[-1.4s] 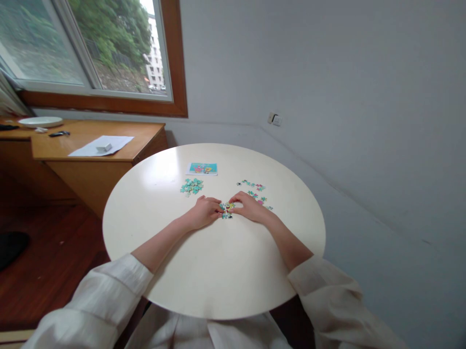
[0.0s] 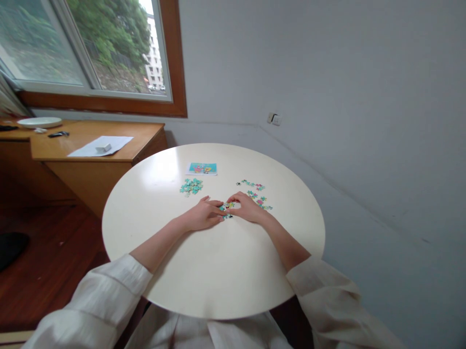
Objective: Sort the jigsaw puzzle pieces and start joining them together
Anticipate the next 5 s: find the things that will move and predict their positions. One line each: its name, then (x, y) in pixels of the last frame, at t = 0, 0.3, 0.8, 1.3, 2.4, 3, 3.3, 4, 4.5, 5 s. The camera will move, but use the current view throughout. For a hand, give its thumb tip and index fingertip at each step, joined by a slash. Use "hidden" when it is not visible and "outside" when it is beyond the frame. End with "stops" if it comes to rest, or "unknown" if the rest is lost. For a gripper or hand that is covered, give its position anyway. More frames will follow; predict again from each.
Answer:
left hand: (221, 219)/(229, 217) (220, 219)/(226, 219) (219, 216)/(223, 217) (214, 206)/(218, 209) stops
right hand: (226, 211)/(227, 204) (229, 210)/(230, 204) (234, 208)/(234, 202) (260, 191)/(256, 190) (262, 199)/(265, 197) (262, 200)/(262, 198) (261, 200)/(261, 197) (259, 200)/(258, 195) (263, 198)/(258, 195) (263, 198)/(258, 197)

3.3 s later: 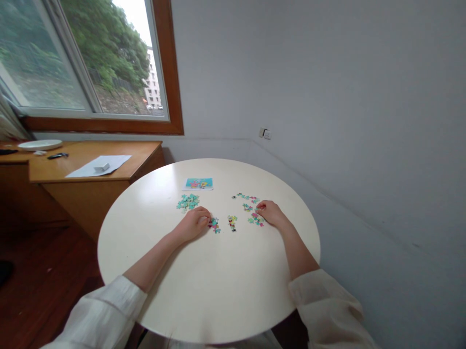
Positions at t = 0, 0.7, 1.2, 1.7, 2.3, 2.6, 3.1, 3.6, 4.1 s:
small turquoise puzzle piece: (246, 207) (246, 207) (246, 207) (246, 207) (246, 207) (242, 207) (231, 211) (229, 214) (225, 217)
right hand: (256, 212)/(256, 209) (254, 212)/(252, 207) (258, 209)/(253, 207) (257, 209)/(253, 208) (254, 202)/(250, 200) (241, 206)/(239, 205) (233, 211)/(229, 210) (231, 214)/(226, 212) (227, 216)/(223, 215)

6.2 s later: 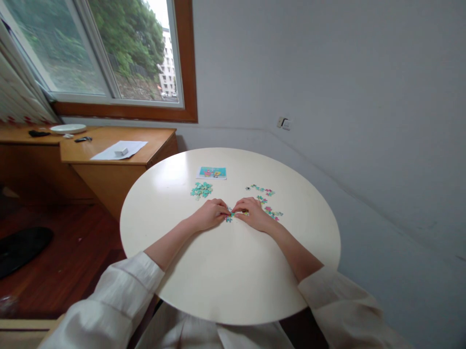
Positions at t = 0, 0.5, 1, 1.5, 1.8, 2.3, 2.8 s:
right hand: (235, 215)/(232, 214) (247, 201)/(244, 202) (251, 200)/(247, 201) stops

